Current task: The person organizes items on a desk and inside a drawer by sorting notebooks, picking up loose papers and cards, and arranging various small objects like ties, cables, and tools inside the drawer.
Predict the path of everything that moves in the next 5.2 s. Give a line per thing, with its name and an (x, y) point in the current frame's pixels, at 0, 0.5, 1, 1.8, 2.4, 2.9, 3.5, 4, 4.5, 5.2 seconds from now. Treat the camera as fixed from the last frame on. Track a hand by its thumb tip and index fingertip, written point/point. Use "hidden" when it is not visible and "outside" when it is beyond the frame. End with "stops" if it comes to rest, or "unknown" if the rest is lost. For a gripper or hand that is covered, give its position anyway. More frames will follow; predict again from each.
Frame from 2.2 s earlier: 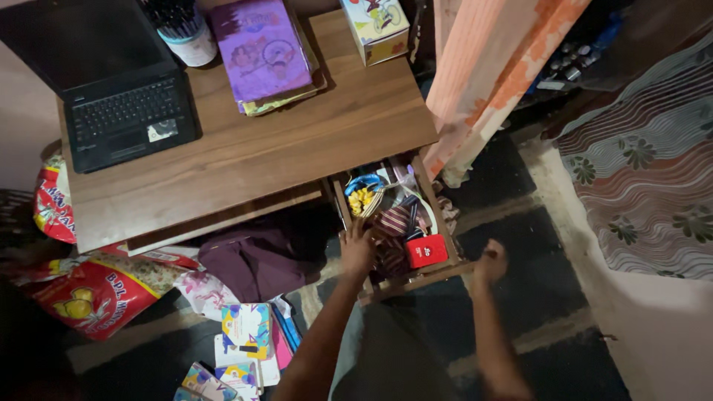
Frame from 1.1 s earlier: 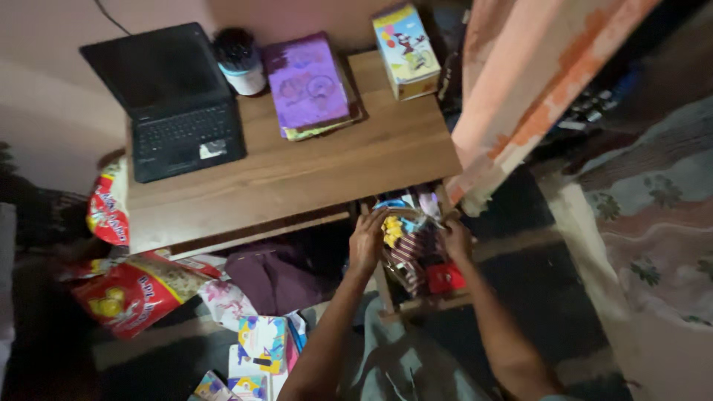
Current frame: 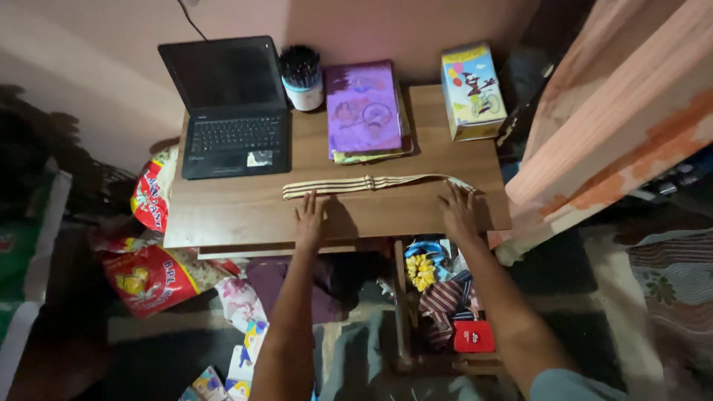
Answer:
blue lanyard with ID card: (428, 252) (428, 252) (428, 252) (428, 252) (431, 254) (572, 271) (618, 390) stops
maroon striped tie: (442, 300) (442, 300) (436, 324) (446, 311) stops
clear plastic bag: (464, 267) (464, 267) (464, 267) (464, 267) (464, 267) (464, 267) (464, 267) (461, 278) (463, 278) (468, 289)
left hand: (326, 218)/(326, 197) (348, 262)/(351, 248) (359, 315)/(360, 300) (377, 325)/(376, 308) (396, 310)/(399, 298) (414, 275)/(413, 259) (410, 287)/(410, 271) (409, 295)/(406, 277) (420, 295)/(413, 280) (440, 304)/(435, 289)
right hand: (446, 211)/(437, 194) (444, 266)/(439, 245) (436, 334)/(433, 297) (425, 276)/(434, 265) (427, 259)/(436, 259) (592, 272)/(584, 268) (512, 284)/(513, 277) (458, 287)/(456, 279) (463, 268)/(459, 262) (459, 270)/(459, 269)

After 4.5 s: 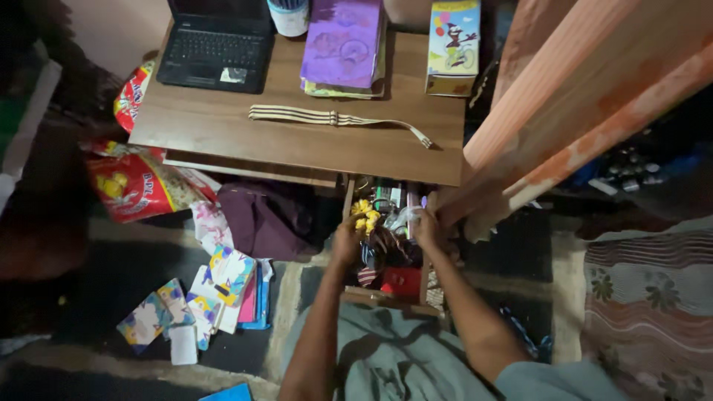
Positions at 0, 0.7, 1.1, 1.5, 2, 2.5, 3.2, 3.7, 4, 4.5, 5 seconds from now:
long pink case: hidden hidden (407, 156) (405, 127) (442, 148) stops
maroon striped tie: (385, 245) (385, 245) (385, 245) (397, 245) (376, 208) (346, 153) (381, 157) (391, 122) stops
navy striped belt: (369, 258) (369, 258) (369, 258) (369, 258) (369, 258) (369, 258) (369, 258) (369, 258) (369, 258) (377, 250) (385, 244)
left hand: (364, 229)/(362, 215) (381, 240)/(380, 226) (388, 245)/(384, 223) (385, 253)/(384, 235) (378, 204)/(382, 195) (338, 163)/(339, 138) (374, 163)/(377, 159) (346, 191)/(334, 180) (348, 207)/(343, 199) (375, 262)/(363, 251) (373, 235)/(371, 228)
right hand: (412, 213)/(410, 207) (410, 217)/(411, 217) (412, 174)/(416, 171) (409, 165)/(406, 149) (383, 228)/(376, 209) (391, 198)/(384, 202) (379, 203)/(388, 155) (414, 122)/(418, 98) (400, 211)/(395, 198) (399, 250)/(385, 238) (396, 218)/(394, 207)

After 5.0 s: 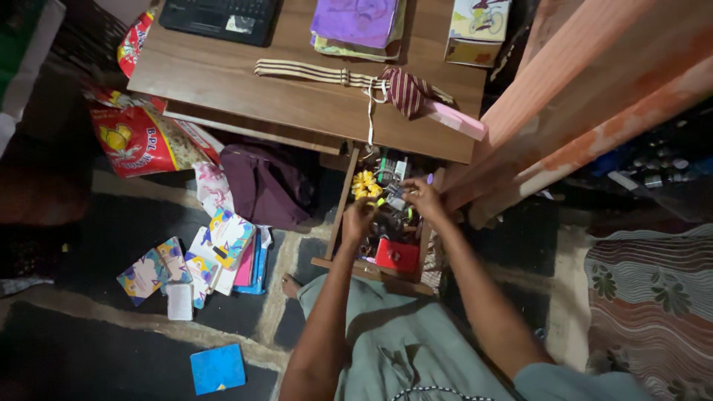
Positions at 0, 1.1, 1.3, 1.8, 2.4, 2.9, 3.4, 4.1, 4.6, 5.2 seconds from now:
navy striped belt: (388, 219) (410, 176) (422, 165) (408, 153) (368, 94) (336, 88) stops
yellow scrunchie: (365, 186) (365, 186) (365, 186) (365, 186) (365, 186) (365, 186) (365, 186) (365, 186) (367, 194) (392, 151)
left hand: (376, 211)/(374, 204) (339, 141)/(330, 123) (368, 176)/(359, 155) (400, 190)/(402, 182) (342, 69)/(349, 57) (307, 127)/(293, 111) (343, 221)/(337, 205) (338, 241)/(337, 217) stops
right hand: (400, 196)/(400, 185) (432, 163)/(417, 150) (430, 154)/(425, 136) (418, 133)/(415, 123) (411, 139)/(411, 127) (434, 143)/(435, 133) (425, 182)/(424, 176) (373, 214)/(366, 203) (376, 227)/(373, 220) (405, 173)/(402, 156)

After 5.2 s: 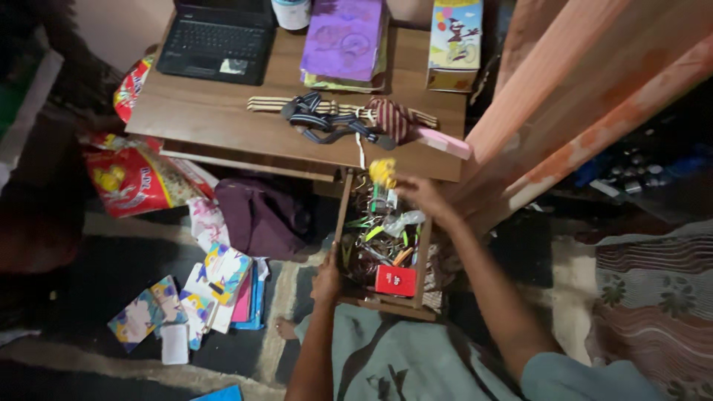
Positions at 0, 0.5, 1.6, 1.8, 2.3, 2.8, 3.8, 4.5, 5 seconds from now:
yellow scrunchie: (383, 173) (430, 144) stops
small black box: (384, 198) (384, 198) (380, 201) (387, 202) (350, 139) (350, 132) stops
clear plastic bag: (403, 223) (403, 223) (403, 223) (403, 223) (403, 223) (403, 223) (402, 198) (397, 200) (370, 229)
left hand: (334, 267)/(333, 242) (337, 266)/(334, 239) (333, 267)/(334, 240) (332, 265)/(335, 239) (332, 262)/(336, 239) (333, 266)/(335, 236) (335, 257)/(335, 228) (341, 258)/(335, 230) (361, 233)/(355, 224)
right hand: (397, 193)/(393, 177) (427, 174)/(423, 162) (391, 204)/(394, 191) (391, 209)/(389, 197) (351, 176)/(349, 149) (410, 171)/(401, 162) (407, 211)/(410, 200) (414, 198)/(410, 200) (382, 226)/(379, 227)

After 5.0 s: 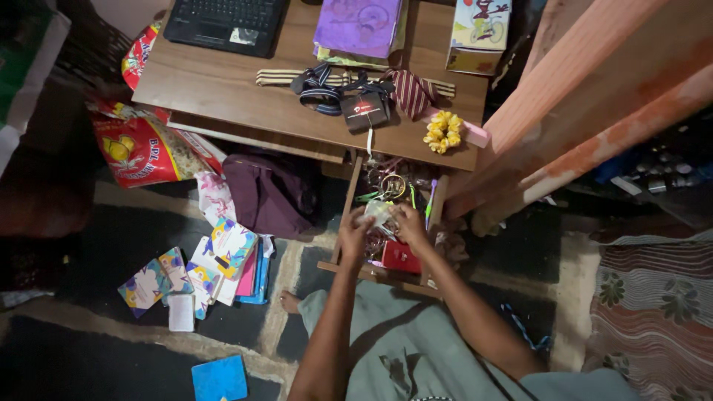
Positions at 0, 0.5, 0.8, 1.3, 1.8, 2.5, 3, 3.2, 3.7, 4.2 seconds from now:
clear plastic bag: (381, 214) (383, 212) (375, 206) (377, 207) (365, 208) (294, 234) (246, 264) (260, 279) (286, 283) (302, 311)
left hand: (371, 218)/(365, 208) (331, 207)/(331, 207) (328, 205)/(329, 205) (324, 207)/(325, 208) (318, 202)/(322, 203) (316, 227)/(317, 226) (291, 241)/(294, 243) (295, 244)/(301, 248) (288, 236)/(302, 228) (306, 249)/(302, 230)
right hand: (393, 211)/(390, 211) (420, 193)/(422, 186) (425, 188)/(424, 181) (423, 178)/(423, 173) (426, 182)/(426, 170) (360, 212)/(357, 186) (313, 240)/(306, 216) (327, 241)/(323, 211) (340, 251)/(331, 223) (334, 259)/(324, 234)

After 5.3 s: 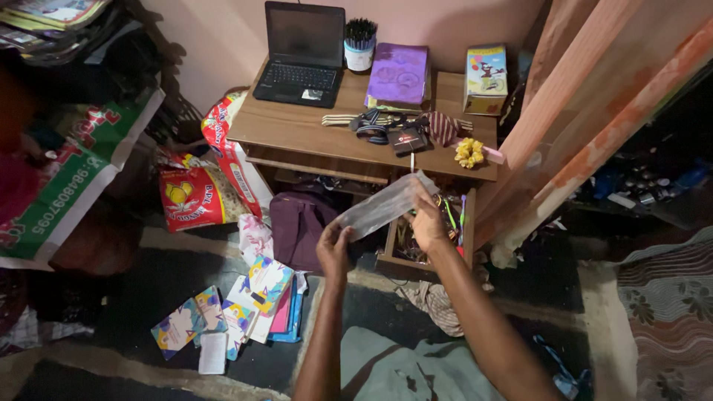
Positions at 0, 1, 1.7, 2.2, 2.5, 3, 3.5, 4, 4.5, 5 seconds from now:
clear plastic bag: (385, 206) (356, 226) (362, 226) (350, 221) (363, 242) (361, 229) (362, 224) (371, 221) (374, 223) (365, 219)
left hand: (347, 229)/(343, 220) (349, 229)/(350, 226) (352, 231)/(353, 229) (342, 226)/(343, 222) (338, 232)/(340, 225) (349, 228)/(350, 227) (356, 228)/(357, 226) (359, 228)/(355, 220) (369, 225)/(366, 220) (366, 227)/(365, 225)
right hand: (416, 198)/(414, 178) (367, 222)/(361, 205) (365, 204)/(358, 190) (360, 226)/(358, 221) (371, 224)/(364, 221) (379, 205)/(372, 200) (372, 220)/(372, 217) (388, 218)/(379, 221) (378, 224)/(380, 219) (376, 231)/(374, 220)

